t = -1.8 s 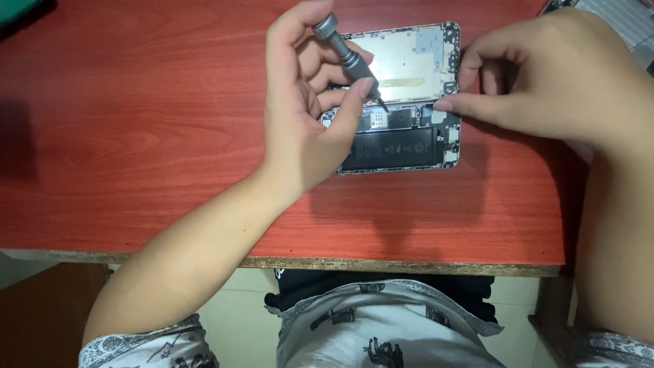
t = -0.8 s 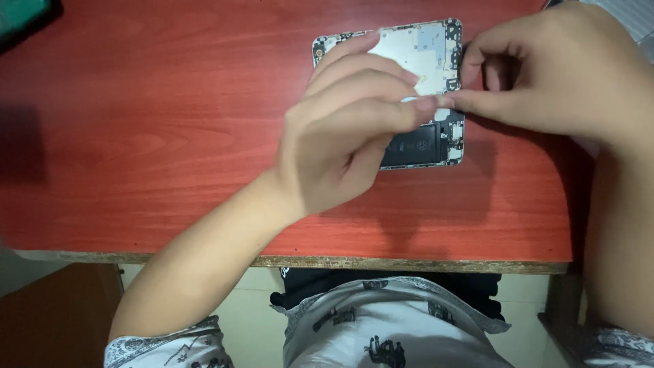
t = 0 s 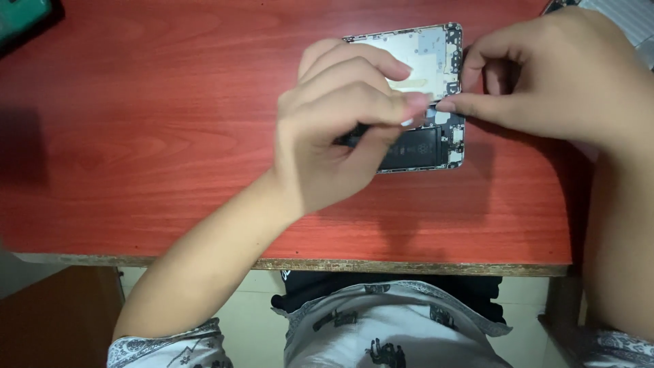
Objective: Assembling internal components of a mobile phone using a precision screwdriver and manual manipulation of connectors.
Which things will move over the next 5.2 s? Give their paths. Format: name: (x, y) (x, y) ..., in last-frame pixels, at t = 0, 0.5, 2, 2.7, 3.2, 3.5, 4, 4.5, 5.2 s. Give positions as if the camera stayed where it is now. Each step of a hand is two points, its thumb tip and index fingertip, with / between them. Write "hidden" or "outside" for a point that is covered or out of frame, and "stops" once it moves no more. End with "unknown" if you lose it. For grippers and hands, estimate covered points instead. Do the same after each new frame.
grey precision screwdriver: (406, 122) hidden (343, 28) (383, 28) (363, 25) (364, 24) (368, 29) (370, 31) (371, 34)
left hand: (411, 103)/(418, 113) (411, 105)/(412, 109) (351, 48)/outside (389, 55)/outside (387, 45)/outside (387, 46)/outside (389, 52)/outside (389, 54)/outside (391, 56)/outside
right hand: (446, 105)/(482, 103) (444, 105)/(481, 104) (444, 109)/(483, 100) (445, 101)/(487, 98) (410, 78)/(426, 66) (417, 70)/(426, 70) (422, 73)/(430, 72) (423, 73)/(431, 72) (427, 71)/(432, 74)

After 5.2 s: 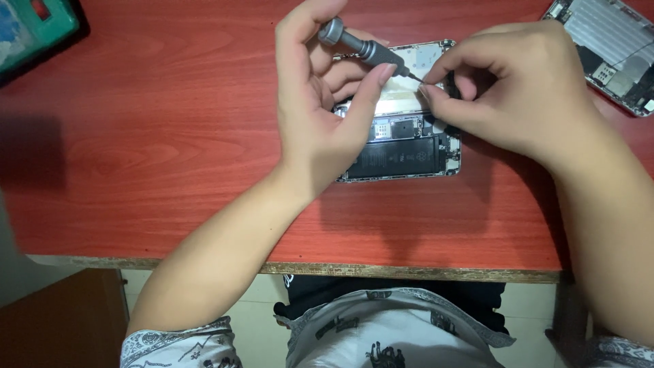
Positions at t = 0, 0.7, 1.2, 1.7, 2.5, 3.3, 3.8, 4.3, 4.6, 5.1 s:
grey precision screwdriver: (370, 52) (372, 54) (358, 44) (379, 75) (434, 108) (439, 107) (440, 106) (457, 134) (451, 126) (457, 133)
left hand: (389, 72)/(339, 5) (391, 76)/(342, 8) (370, 62)/(298, 2) (386, 87)/(353, 25) (437, 127)/(436, 75) (442, 124)/(444, 72) (441, 123)/(445, 71) (448, 140)/(479, 108) (445, 136)/(468, 98) (450, 140)/(475, 109)
right hand: (423, 85)/(429, 88) (425, 87)/(430, 88) (458, 81)/(471, 65) (454, 124)/(493, 121) (456, 125)/(486, 119) (457, 127)/(486, 120) (460, 123)/(486, 118) (475, 119)/(490, 119) (467, 122)/(491, 119) (467, 149)/(495, 139)

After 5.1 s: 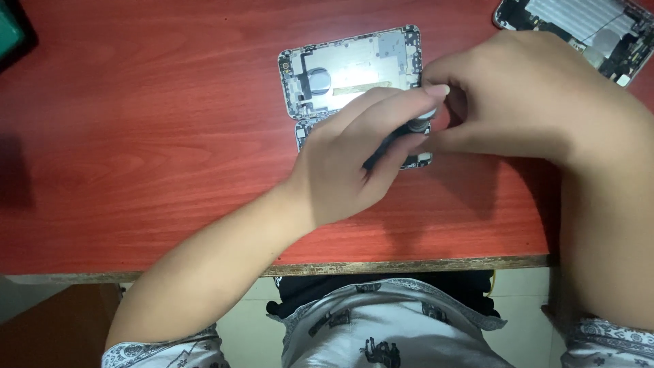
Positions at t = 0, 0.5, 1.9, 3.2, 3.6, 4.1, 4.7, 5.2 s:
grey precision screwdriver: (420, 123) (404, 108) (317, 76) (293, 101) (291, 98) (291, 97) (295, 98) (302, 105)
left hand: (415, 131)/(435, 97) (402, 124)/(408, 77) (325, 92)/(246, 33) (309, 112)/(194, 71) (306, 114)/(190, 70) (306, 109)/(193, 69) (310, 110)/(204, 69) (310, 129)/(222, 83)
right hand: (440, 137)/(467, 125) (447, 143)/(466, 129) (384, 109)/(400, 106) (374, 114)/(392, 110) (379, 108)/(393, 107) (375, 113)/(390, 106) (378, 110)/(393, 107) (379, 115)/(389, 97)

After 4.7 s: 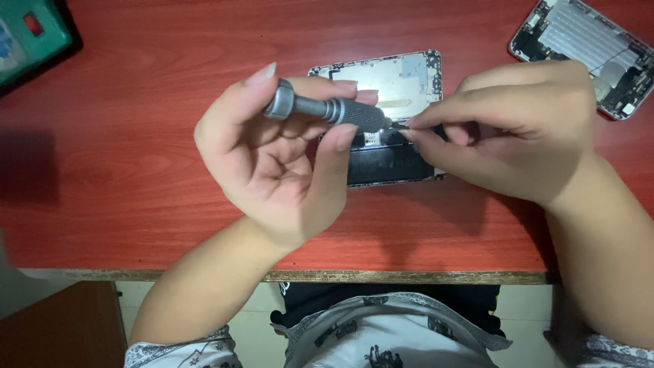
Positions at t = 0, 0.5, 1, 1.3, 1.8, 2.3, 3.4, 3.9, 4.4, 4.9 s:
grey precision screwdriver: (338, 110) (348, 116) (332, 88) (421, 116) (420, 114) (425, 121) hidden (448, 122) (373, 49) (228, 15)
left hand: (346, 122)/(269, 81) (348, 139)/(287, 94) (337, 100)/(262, 46) (424, 134)/(415, 81) (422, 130)/(416, 80) (427, 135)/(425, 90) (441, 144)/(469, 164) (448, 143)/(469, 90) (392, 69)/outside (242, 27)/outside
right hand: (403, 126)/(417, 123) (402, 130)/(413, 114) (447, 100)/(477, 107) (445, 132)/(472, 125) (441, 137)/(473, 128) (440, 136)/(478, 132) (448, 132)/(482, 131) (458, 124)/(478, 120) (445, 161)/(484, 115) (392, 173)/(436, 134)

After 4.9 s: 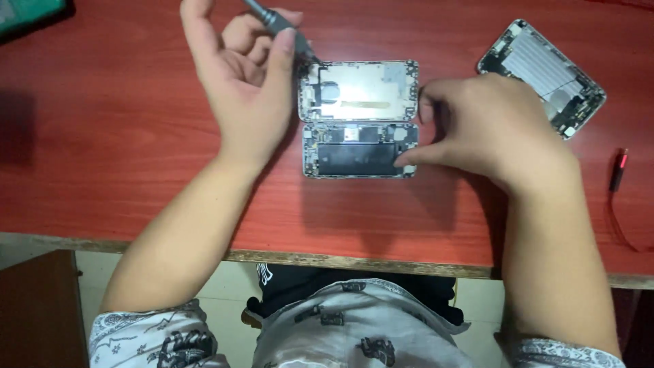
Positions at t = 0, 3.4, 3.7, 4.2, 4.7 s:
grey precision screwdriver: (277, 25) (421, 289) (365, 253) (294, 207) (319, 159)
left hand: (286, 35)/outside (428, 291)/(470, 271) outside/(569, 358) (302, 211)/(282, 206) (332, 167)/(303, 140)
right hand: (401, 165)/(440, 132) outside (327, 334)/(311, 366) (459, 277)/(444, 268) (421, 186)/(432, 115)

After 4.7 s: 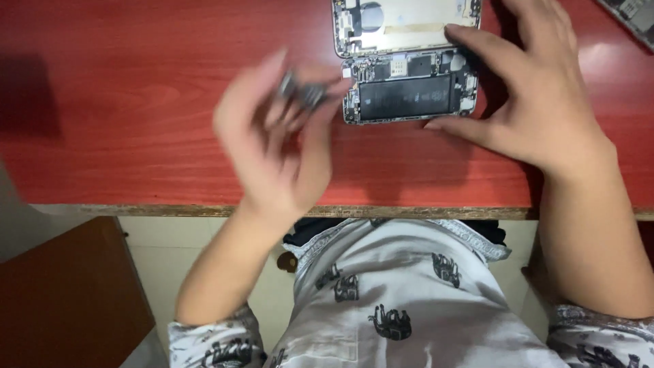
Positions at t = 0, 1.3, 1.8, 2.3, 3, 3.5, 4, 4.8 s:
grey precision screwdriver: (307, 94) (404, 15) (422, 16) (405, 13) stops
left hand: (325, 105)/(282, 66) (417, 35)/outside (393, 57)/(435, 18) (406, 37)/outside (406, 42)/outside stops
right hand: (432, 126)/(455, 31) (431, 129)/(451, 43) stops

